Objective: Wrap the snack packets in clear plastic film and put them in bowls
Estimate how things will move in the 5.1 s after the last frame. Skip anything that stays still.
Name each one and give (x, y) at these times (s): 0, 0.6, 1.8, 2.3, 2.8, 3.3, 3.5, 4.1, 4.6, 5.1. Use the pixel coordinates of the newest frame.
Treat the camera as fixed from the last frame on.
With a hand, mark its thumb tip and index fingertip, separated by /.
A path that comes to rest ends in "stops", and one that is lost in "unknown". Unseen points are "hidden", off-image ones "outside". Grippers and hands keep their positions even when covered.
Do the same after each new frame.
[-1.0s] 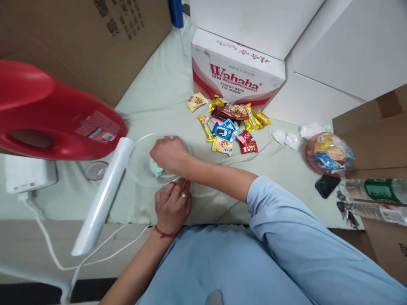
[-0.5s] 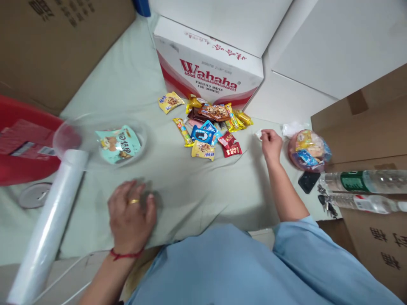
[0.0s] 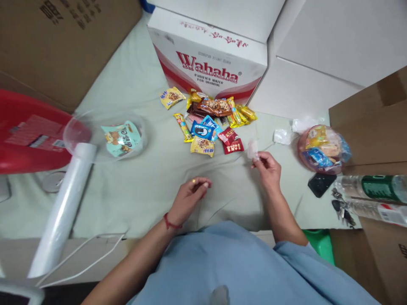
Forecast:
clear plastic film sheet: (253, 151) (225, 175) (216, 176) (217, 173) (212, 177) (211, 176) (210, 176) (206, 182) (213, 182) (208, 182)
left hand: (209, 182)/(211, 185) (225, 180)/(223, 181) (209, 177)/(207, 178) (205, 182)/(205, 181) (206, 181)/(207, 171) (192, 171)/(189, 172) (194, 172)/(191, 172) (194, 183)/(200, 181) (209, 182)/(212, 181) (199, 172)/(199, 175)
right hand: (254, 158)/(254, 156) (230, 181)/(228, 177) (231, 174)/(232, 174) (236, 164)/(234, 160) (220, 172)/(222, 174) (233, 170)/(235, 167) (230, 170)/(230, 172) (214, 166)/(219, 171) (217, 163)/(221, 171) (222, 173)/(226, 174)

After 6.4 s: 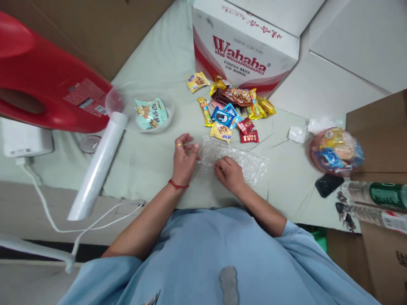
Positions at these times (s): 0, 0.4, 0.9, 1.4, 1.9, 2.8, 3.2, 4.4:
clear plastic film sheet: (234, 160) (234, 161) (235, 162) (235, 163) (223, 159) (237, 166) (236, 166) (218, 173)
left hand: (198, 144)/(191, 138) (212, 161)/(209, 162) (209, 153)/(204, 157) (201, 147)/(200, 156) (203, 154)/(197, 158) (204, 155)/(198, 158) (204, 154)/(203, 156) (191, 146)/(190, 152)
right hand: (216, 166)/(214, 168) (214, 161)/(215, 163) (217, 164)/(218, 162) (214, 171)/(213, 171) (235, 161)/(234, 163) (212, 170)/(210, 171) (214, 172)/(209, 170) (241, 154)/(242, 156)

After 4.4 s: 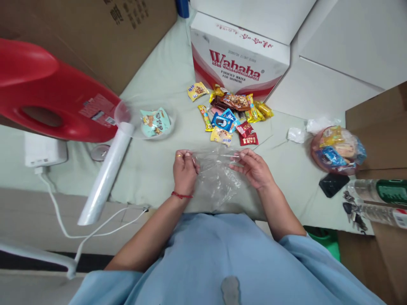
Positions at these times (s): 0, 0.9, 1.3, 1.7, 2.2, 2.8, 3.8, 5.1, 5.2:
clear plastic film sheet: (218, 175) (216, 162) (209, 159) (215, 164) (216, 168) (211, 165) (209, 171) (216, 173) (215, 172)
left hand: (191, 150)/(191, 155) (180, 180)/(197, 179) (184, 172)/(193, 175) (175, 172)/(179, 172) (216, 177)/(209, 183) (182, 175)/(177, 172) (190, 189)/(177, 193) (200, 166)/(200, 154) (202, 168)/(200, 153)
right hand: (240, 154)/(241, 157) (255, 151)/(257, 147) (225, 171)/(219, 174) (248, 176)/(241, 179) (242, 183)/(232, 186) (259, 182)/(251, 186) (244, 203)/(236, 207) (196, 224)/(185, 209) (205, 225)/(194, 210)

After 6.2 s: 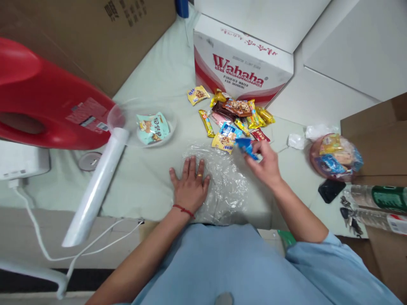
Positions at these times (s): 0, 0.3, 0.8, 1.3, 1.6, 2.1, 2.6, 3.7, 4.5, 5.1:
dark blue cookie packet: (245, 147) (219, 176) (227, 174) (241, 167) (221, 180) (223, 187) (223, 187) (206, 181) (205, 182) (212, 182)
dark red snack packet: (250, 146) (250, 146) (250, 146) (250, 146) (250, 146) (248, 145) (221, 179) (214, 178) (210, 177) (223, 175)
right hand: (247, 154)/(249, 153) (219, 185)/(221, 180) (226, 181)/(224, 176) (238, 173)/(236, 161) (216, 187)/(214, 174) (252, 151)/(249, 140) (223, 187)/(221, 172) (214, 186)/(211, 170) (207, 189)/(203, 173) (237, 209)/(231, 202)

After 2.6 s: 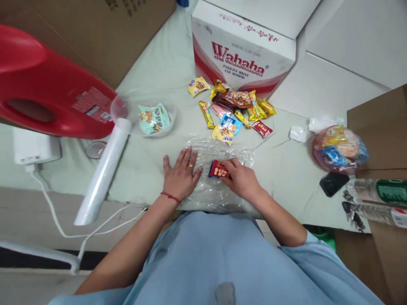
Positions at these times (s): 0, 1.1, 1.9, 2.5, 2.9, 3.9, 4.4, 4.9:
dark blue cookie packet: (212, 170) (205, 169) (204, 171) (211, 172) (211, 172) (204, 164) (204, 164) (208, 164)
dark red snack packet: (220, 169) (214, 169) (210, 167) (222, 165) (223, 163) (207, 173) (206, 172) (215, 177)
left hand: (200, 168)/(198, 150) (196, 168)/(194, 151) (180, 178)/(189, 160) (173, 196)/(190, 184) (173, 198)/(183, 194) (181, 167)/(185, 169) (168, 184)/(164, 175) (208, 174)/(214, 168)
right hand: (222, 177)/(220, 162) (213, 176)/(211, 161) (206, 179)/(203, 163) (235, 197)/(230, 191) (225, 169)/(222, 156) (209, 169)/(204, 166) (210, 170)/(206, 166) (216, 165)/(212, 167)

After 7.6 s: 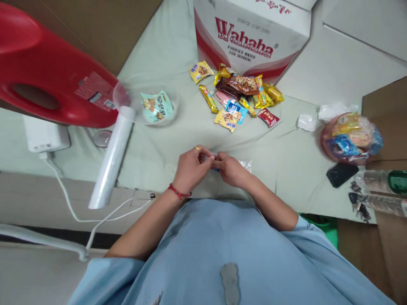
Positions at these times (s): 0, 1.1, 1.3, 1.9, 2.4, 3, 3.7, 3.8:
clear plastic film sheet: (214, 162) (207, 155) (204, 157) (214, 166) (192, 141) (161, 105) stops
clear plastic film sheet: (307, 123) (307, 123) (307, 123) (307, 123) (307, 123) (306, 121) (245, 147) (241, 147)
dark blue cookie packet: (215, 165) (204, 154) (203, 156) (214, 167) (193, 141) (163, 105) stops
left hand: (211, 156)/(209, 157) (213, 178)/(219, 165) (195, 181)/(205, 176) (220, 166)/(221, 156) unknown
right hand: (218, 169)/(204, 168) (212, 148)/(209, 148) (194, 160)/(205, 153) (215, 161)/(209, 160) (257, 156)/(253, 159) (308, 130)/(305, 126) (242, 154)/(241, 154) (242, 152)/(241, 154)

